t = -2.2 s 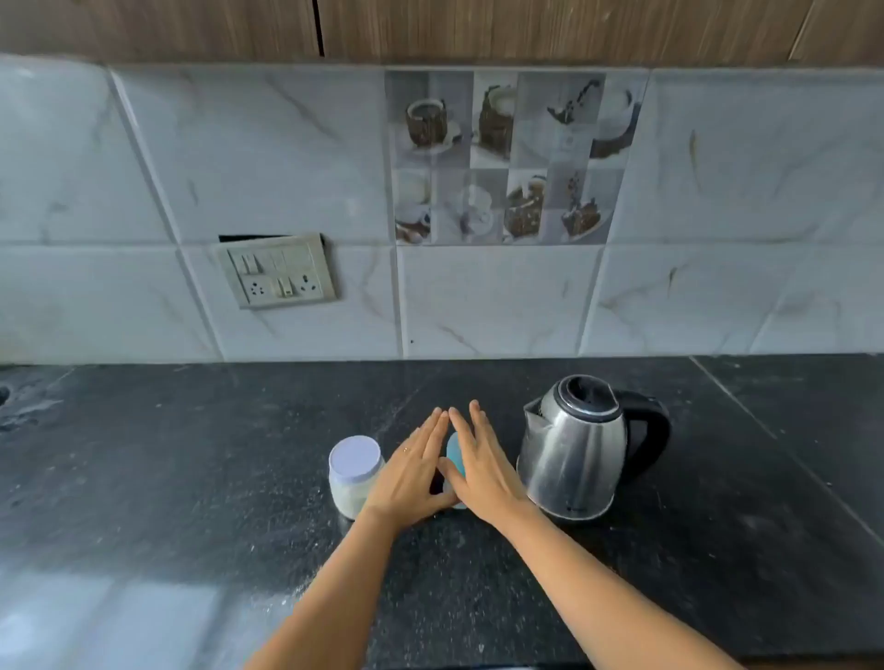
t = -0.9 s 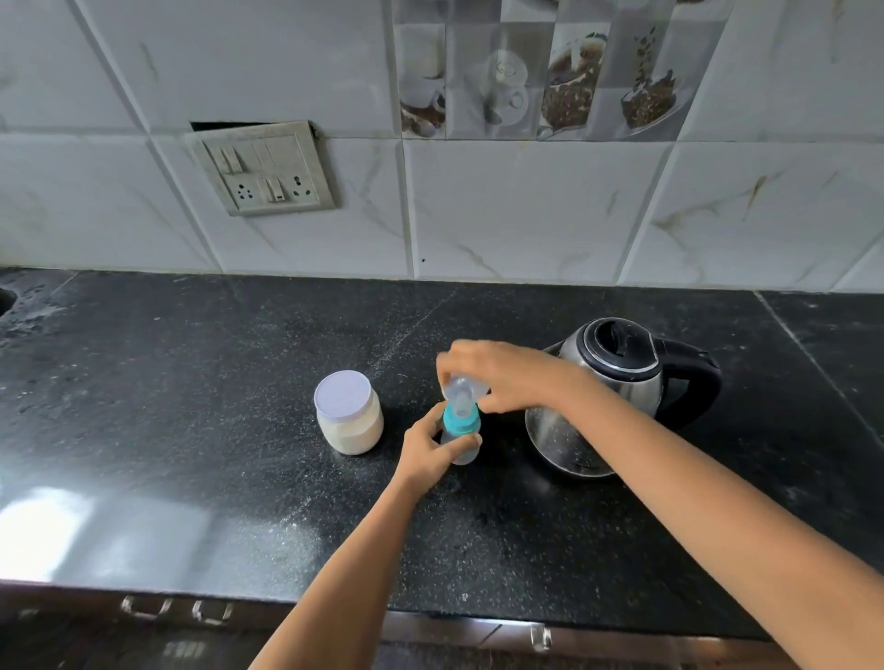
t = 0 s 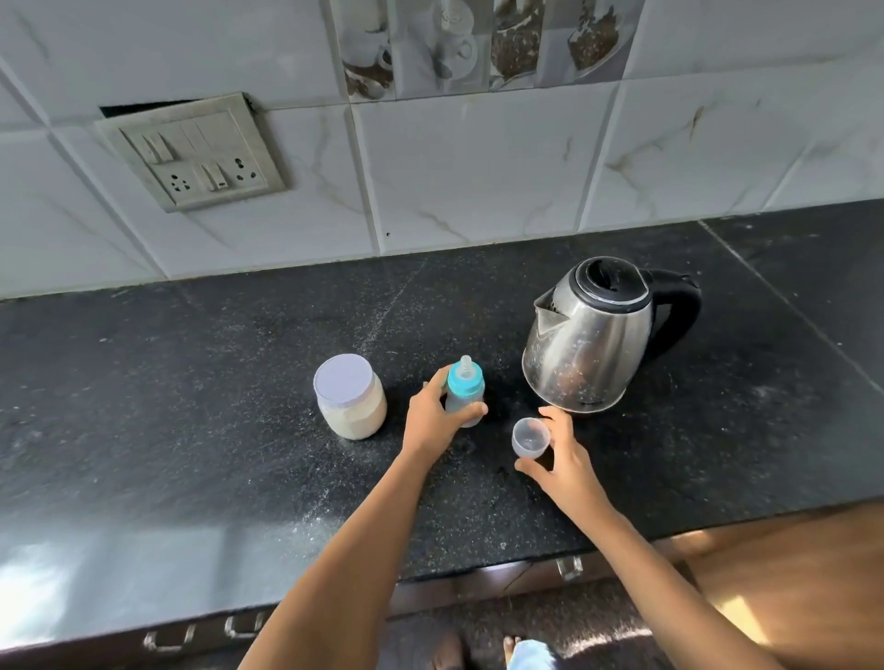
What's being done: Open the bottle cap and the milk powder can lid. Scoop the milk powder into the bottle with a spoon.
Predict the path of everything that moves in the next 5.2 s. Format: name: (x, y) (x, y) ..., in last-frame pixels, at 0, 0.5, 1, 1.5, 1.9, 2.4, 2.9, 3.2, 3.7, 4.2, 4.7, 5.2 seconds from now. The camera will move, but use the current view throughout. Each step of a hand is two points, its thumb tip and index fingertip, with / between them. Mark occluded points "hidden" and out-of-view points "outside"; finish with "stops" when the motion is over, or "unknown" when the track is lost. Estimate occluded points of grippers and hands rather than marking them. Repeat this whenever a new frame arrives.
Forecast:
clear baby bottle: (466, 405) (459, 410) (459, 404) (457, 402) (460, 394) (461, 396) (445, 396) stops
teal ring with nipple: (466, 377) (465, 377) (464, 376) (461, 375) (526, 380) (531, 426) (524, 432) stops
lavender jar lid: (344, 378) (344, 378) (344, 378) (344, 378) (344, 378) (344, 378) (344, 378) (344, 378) (339, 380) (341, 382) (384, 326) (410, 372)
left hand: (485, 406)/(466, 365) (476, 415)/(466, 373) (477, 412)/(467, 377) (476, 416)/(465, 381) (479, 414)/(463, 380) (478, 424)/(456, 379) (407, 408)/(351, 373) (382, 414)/(313, 366) (369, 415)/(334, 368) stops
right hand: (514, 469)/(537, 413) (439, 401)/(473, 363) (466, 396)/(458, 356) (452, 402)/(448, 359) (510, 406)/(513, 355) (517, 447)/(516, 400) (476, 411)/(483, 364) (363, 395)/(373, 343) (325, 405)/(333, 364) (340, 413)/(339, 362) (380, 354)/(384, 310) (400, 382)/(397, 349)

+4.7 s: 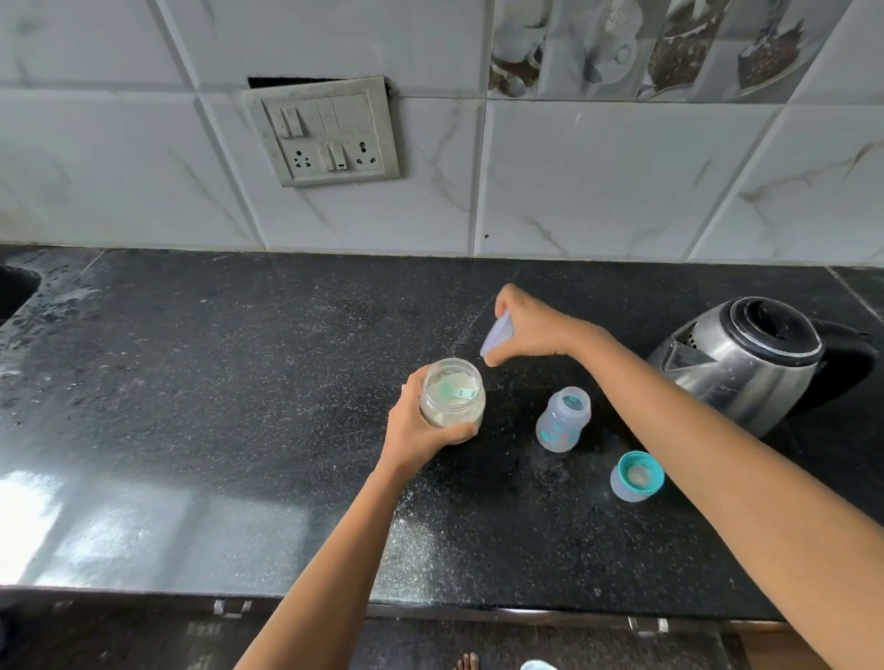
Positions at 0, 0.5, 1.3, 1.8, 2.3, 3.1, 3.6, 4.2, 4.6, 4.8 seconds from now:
lavender jar lid: (497, 334) (508, 384) stops
small mint green scoop: (457, 394) (457, 394) (448, 381) (445, 378) (445, 378) (497, 346) (601, 379) (586, 398) (580, 405) (586, 400)
left hand: (478, 428)/(446, 369) (481, 428)/(448, 367) (480, 411)/(444, 361) (480, 411)/(446, 361) (482, 411)/(448, 362) (487, 410)/(434, 354) (587, 441)/(547, 375) (587, 431)/(575, 392) stops
right hand: (490, 363)/(498, 317) (498, 394)/(496, 358) (456, 345)/(457, 340) (451, 367)/(474, 375) (452, 359)/(464, 371) (526, 327)/(526, 337) (633, 364)/(629, 375) (599, 393)/(605, 403) (593, 410)/(591, 411) (604, 393)/(599, 393)

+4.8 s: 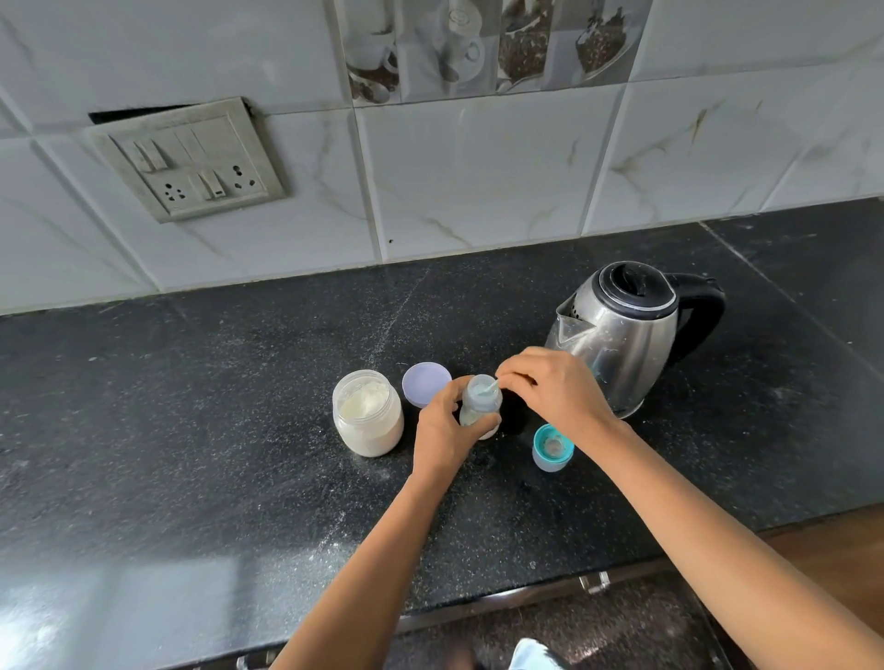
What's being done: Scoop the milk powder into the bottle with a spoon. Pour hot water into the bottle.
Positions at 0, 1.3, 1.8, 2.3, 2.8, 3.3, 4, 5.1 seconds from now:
clear baby bottle: (481, 406) (479, 409) (485, 407) (489, 398) (471, 385) (459, 397) (471, 397) (471, 396)
small mint green scoop: (492, 385) (363, 402) stops
steel electric kettle: (620, 338) (620, 338) (613, 344) (606, 344) (574, 338) (559, 342) (574, 345) (594, 330)
left hand: (498, 417)/(483, 381) (483, 438)/(438, 389) (503, 425)/(475, 386) (506, 410)/(490, 380) (494, 392)/(469, 361) (482, 407)/(454, 378) (492, 411)/(464, 377) (494, 411)/(468, 376)
right hand: (504, 375)/(500, 376) (530, 286)/(525, 290) (700, 270)/(686, 293) (690, 257)/(689, 297) (601, 240)/(608, 267) (563, 253)/(579, 270) (559, 261)/(585, 277) (575, 241)/(608, 255)

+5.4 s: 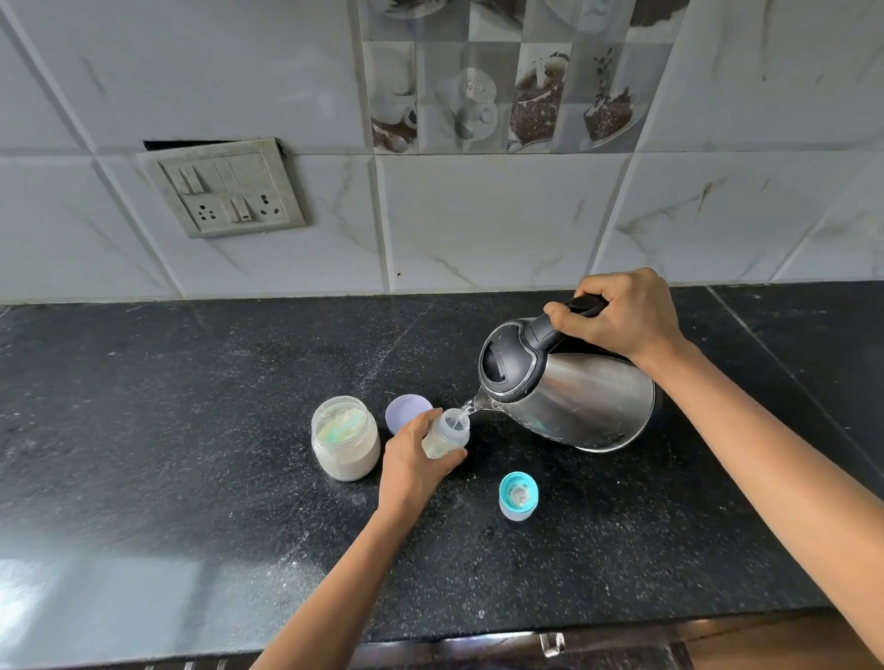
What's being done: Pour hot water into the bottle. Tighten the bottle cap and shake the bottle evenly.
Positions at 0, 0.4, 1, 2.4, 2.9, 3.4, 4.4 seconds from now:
clear baby bottle: (446, 435) (451, 434) (455, 434) (469, 433) stops
teal ring with nipple: (518, 490) (518, 490) (518, 490) (518, 490) (518, 490) (518, 490) (511, 424)
steel electric kettle: (566, 387) (570, 387) (574, 380) (583, 398) (601, 401) stops
left hand: (465, 453)/(447, 414) (471, 452)/(453, 415) (476, 451)/(458, 414) (486, 445)/(466, 410) (486, 449)/(468, 415) (476, 473)/(440, 419) (488, 509)/(464, 470)
right hand: (549, 301)/(586, 317) (552, 300)/(593, 317) (556, 293)/(595, 309) (655, 315)/(662, 360) (693, 331)/(707, 376) (624, 431)/(646, 414) (489, 446)/(513, 400)

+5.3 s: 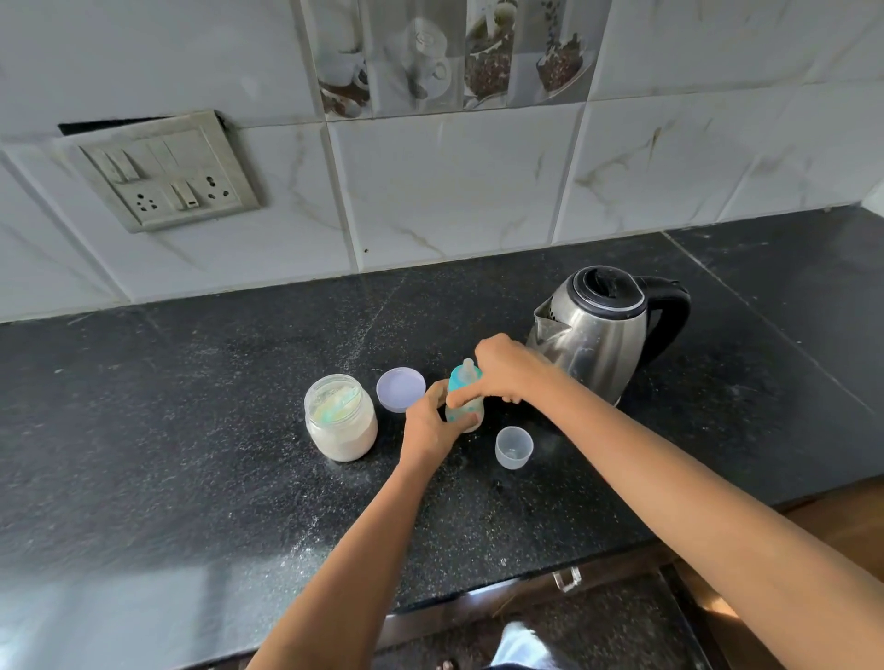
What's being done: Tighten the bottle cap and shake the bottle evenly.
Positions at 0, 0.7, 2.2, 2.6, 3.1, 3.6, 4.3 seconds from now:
clear baby bottle: (466, 410) (463, 409) (466, 409) (464, 409) (462, 409) (463, 406) (456, 389)
clear bottle cap: (514, 448) (514, 448) (481, 366) (469, 377) (466, 373) (467, 370) (459, 333)
teal ring with nipple: (466, 377) (467, 381) (465, 382) (465, 382) (465, 382) (465, 382) (458, 345)
left hand: (475, 416)/(461, 391) (479, 416)/(459, 385) (478, 419)/(457, 387) (479, 418)/(458, 386) (480, 416)/(462, 391) (438, 445)/(422, 419) (432, 447)/(417, 424)
right hand: (448, 405)/(487, 380) (470, 403)/(452, 365) (491, 373)/(464, 342) (478, 387)/(451, 367) (448, 390)/(469, 359) (441, 401)/(462, 367) (468, 341)/(441, 343)

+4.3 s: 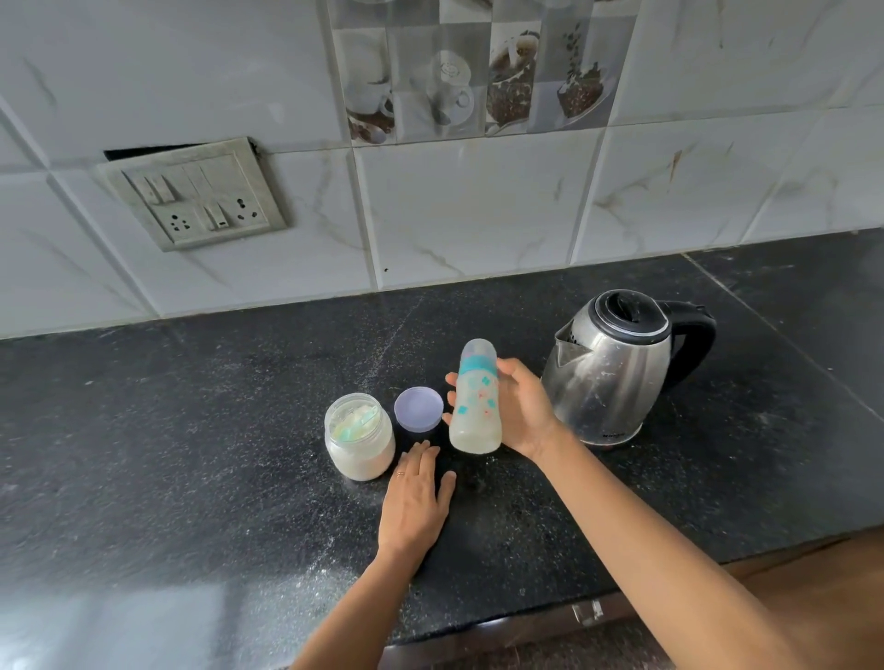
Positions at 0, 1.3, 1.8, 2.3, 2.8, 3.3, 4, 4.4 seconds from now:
clear baby bottle: (475, 410) (497, 404) (496, 432) (506, 409) (511, 421) (506, 416) (504, 425) (518, 420)
clear bottle cap: (478, 354) (501, 356) (475, 369) (501, 354) (497, 352) (501, 351) (488, 355) (504, 353)
teal ring with nipple: (478, 366) (499, 364) (477, 386) (501, 364) (498, 369) (501, 365) (491, 371) (507, 369)
right hand: (488, 363)/(460, 364) (500, 352)/(475, 357) (481, 369)/(456, 378) (503, 355)/(477, 362) (502, 362)/(474, 353) (504, 359)/(479, 359) (498, 364)/(470, 356) (511, 359)/(483, 354)

